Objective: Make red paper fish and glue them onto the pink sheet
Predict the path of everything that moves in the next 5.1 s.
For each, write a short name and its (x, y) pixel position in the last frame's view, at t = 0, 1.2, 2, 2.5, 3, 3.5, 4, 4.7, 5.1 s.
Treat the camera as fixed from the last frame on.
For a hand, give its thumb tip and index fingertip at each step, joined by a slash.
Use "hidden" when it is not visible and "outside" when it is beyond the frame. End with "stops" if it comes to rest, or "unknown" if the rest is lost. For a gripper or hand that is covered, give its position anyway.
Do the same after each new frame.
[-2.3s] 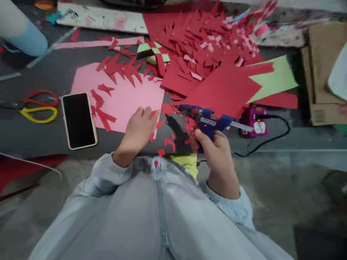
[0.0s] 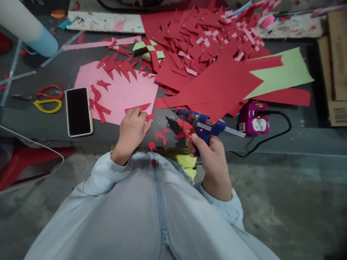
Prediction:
blue hot glue gun: (202, 124) (202, 127) (178, 127) (168, 127) (166, 126) (165, 126) (171, 125) (179, 122) (188, 120)
left hand: (150, 121)/(146, 119) (150, 118)/(147, 115) (144, 116)/(143, 118) (142, 116)/(142, 121) (142, 116)/(142, 120) (142, 116)/(142, 120) (142, 116)/(142, 119) (146, 119)/(144, 121) (145, 125)/(148, 119)
right hand: (190, 133)/(191, 143) (191, 135)/(189, 140) (171, 136)/(170, 143) (162, 136)/(169, 149) (160, 135)/(167, 149) (159, 135)/(167, 147) (164, 133)/(171, 147) (170, 131)/(173, 142) (178, 128)/(180, 138)

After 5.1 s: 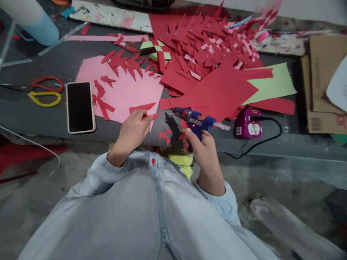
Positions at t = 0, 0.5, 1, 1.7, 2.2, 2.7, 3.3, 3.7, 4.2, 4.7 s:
blue hot glue gun: (194, 121) (193, 121) (195, 121) (194, 122) (195, 123) (197, 124) (197, 125) (198, 125) (198, 127) (198, 128)
left hand: (149, 124)/(152, 118) (151, 124)/(152, 118) (155, 125)/(156, 117) (146, 124)/(151, 115) (148, 125)/(151, 115) (152, 122)/(155, 111) (154, 125)/(165, 114) (155, 125)/(163, 112) (154, 123)/(155, 112) (156, 125)/(164, 112)
right hand: (185, 128)/(185, 138) (184, 128)/(185, 138) (186, 129)/(186, 138) (186, 130)/(186, 139) (185, 132)/(186, 141) (188, 132)/(190, 145) (189, 132)/(188, 147) (189, 134)/(191, 150) (190, 136)/(191, 150) (190, 137)/(191, 153)

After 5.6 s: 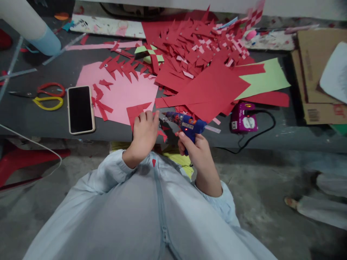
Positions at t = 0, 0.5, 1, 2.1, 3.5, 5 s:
blue hot glue gun: (186, 123) (208, 122) (214, 118) (208, 118) (209, 117) (198, 120)
left hand: (152, 123)/(156, 113) (146, 126)/(141, 132) (145, 136)/(154, 123) (143, 129)/(141, 127) (156, 131)/(169, 126) (155, 135)/(165, 132)
right hand: (179, 133)/(178, 141) (196, 128)/(194, 138) (201, 126)/(197, 132) (195, 127)/(194, 136) (193, 129)/(197, 141) (185, 128)/(189, 140)

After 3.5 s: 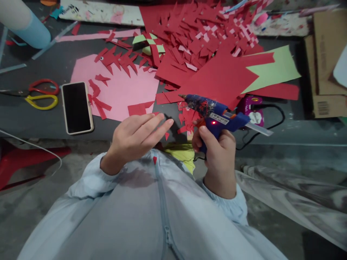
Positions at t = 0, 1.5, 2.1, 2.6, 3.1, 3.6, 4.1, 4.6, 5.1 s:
blue hot glue gun: (216, 114) (203, 118) (199, 103) (202, 102) (203, 102) (207, 104) (202, 103) (200, 104) (203, 105)
left hand: (158, 131)/(173, 125) (157, 135)/(168, 131) (168, 137)/(169, 137) (165, 136)/(176, 136) (169, 140)/(172, 141) (167, 140)/(180, 135) (169, 140)/(175, 138) (169, 140)/(169, 141) (167, 141)/(179, 140)
right hand: (198, 127)/(202, 140) (190, 126)/(193, 139) (163, 137)/(174, 119) (173, 130)/(176, 118) (170, 134)/(177, 117) (174, 139)/(179, 119) (171, 127)/(175, 119) (169, 134)/(175, 120) (178, 125)/(176, 119)

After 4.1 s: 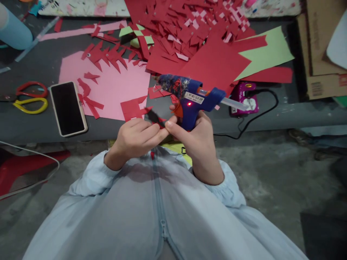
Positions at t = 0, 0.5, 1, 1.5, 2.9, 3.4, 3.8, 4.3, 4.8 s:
blue hot glue gun: (192, 94) (189, 95) (193, 95) (193, 95) (222, 87) (204, 89) (194, 90) (191, 92) (201, 89)
left hand: (162, 134)/(168, 132) (162, 134)/(163, 135) (161, 136)/(173, 133) (161, 136)/(173, 133) (163, 137)/(180, 131) (169, 137)/(173, 133) (170, 136)/(174, 134) (170, 142)/(174, 136) (170, 138)/(179, 135)
right hand: (164, 121)/(168, 113) (161, 128)/(167, 113) (170, 119)/(168, 112) (168, 121)/(172, 115) (175, 124)/(179, 109) (168, 124)/(173, 109) (165, 119)/(171, 112) (166, 116)/(169, 109) (171, 115)/(173, 115)

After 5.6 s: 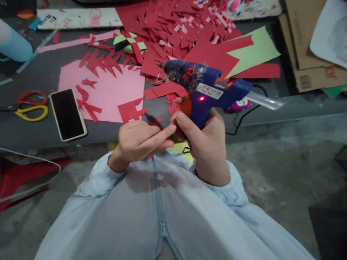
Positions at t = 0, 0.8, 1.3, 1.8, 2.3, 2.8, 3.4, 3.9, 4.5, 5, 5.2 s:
blue hot glue gun: (207, 86) (189, 106) (192, 106) (188, 108) (189, 108) (190, 108) (196, 106) (199, 106) (196, 106) (196, 106) (192, 107)
left hand: (171, 145)/(174, 135) (117, 123)/(115, 109) (130, 118)/(130, 116) (145, 117)/(140, 115) (139, 113)/(138, 115) (148, 121)/(146, 109) (153, 125)/(151, 107) (150, 115)/(146, 98) (149, 115)/(141, 99) (125, 116)/(127, 111) (129, 125)/(130, 120)
right hand: (174, 114)/(174, 109) (175, 119)/(185, 126) (177, 120)/(188, 132) (175, 122)/(183, 130) (176, 121)/(183, 131) (176, 122)/(187, 134) (182, 120)/(191, 133) (184, 120)/(193, 132) (182, 120)/(192, 132) (182, 120)/(191, 132) (178, 121)/(189, 134)

